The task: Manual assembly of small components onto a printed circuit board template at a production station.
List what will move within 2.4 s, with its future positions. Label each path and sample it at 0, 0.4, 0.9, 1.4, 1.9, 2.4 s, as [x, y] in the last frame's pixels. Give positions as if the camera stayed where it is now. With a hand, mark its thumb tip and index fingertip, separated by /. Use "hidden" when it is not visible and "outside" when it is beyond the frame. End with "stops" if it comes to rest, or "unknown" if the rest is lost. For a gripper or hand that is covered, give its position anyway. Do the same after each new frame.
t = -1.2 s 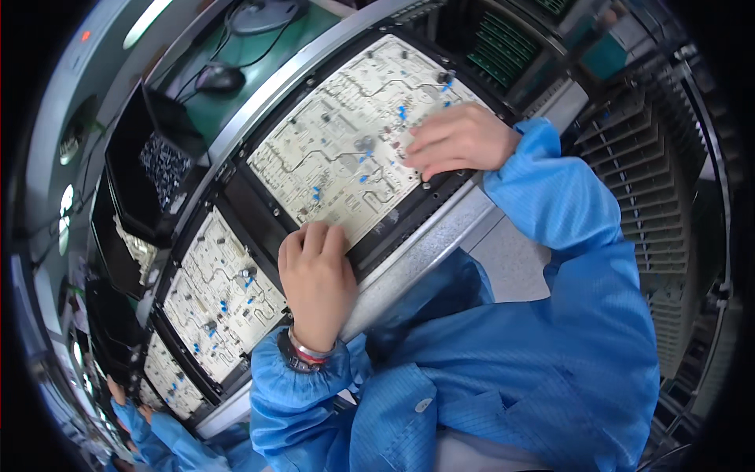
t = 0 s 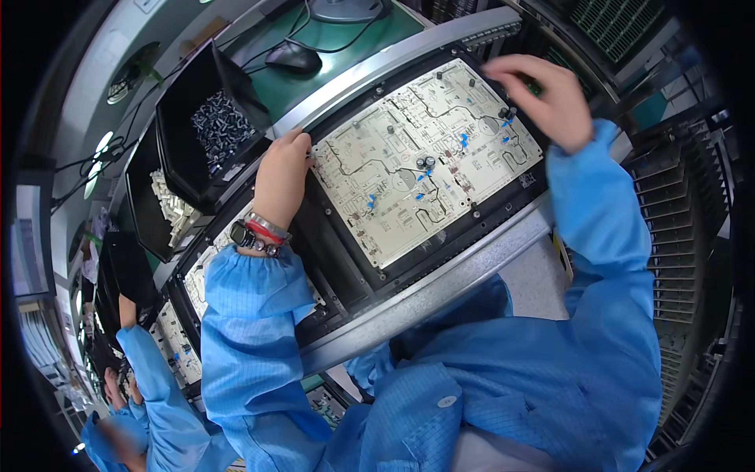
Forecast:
left hand: [310, 160]/[307, 148] [311, 153]/[310, 154] [310, 152]/[309, 153] [311, 165]/[311, 148] [211, 195]/[210, 183] [192, 181]/[192, 184]
right hand: [502, 90]/[488, 78] [394, 91]/[398, 86] [468, 54]/[468, 46] [412, 50]/[408, 39] [265, 113]/[272, 118] [260, 116]/[260, 115]

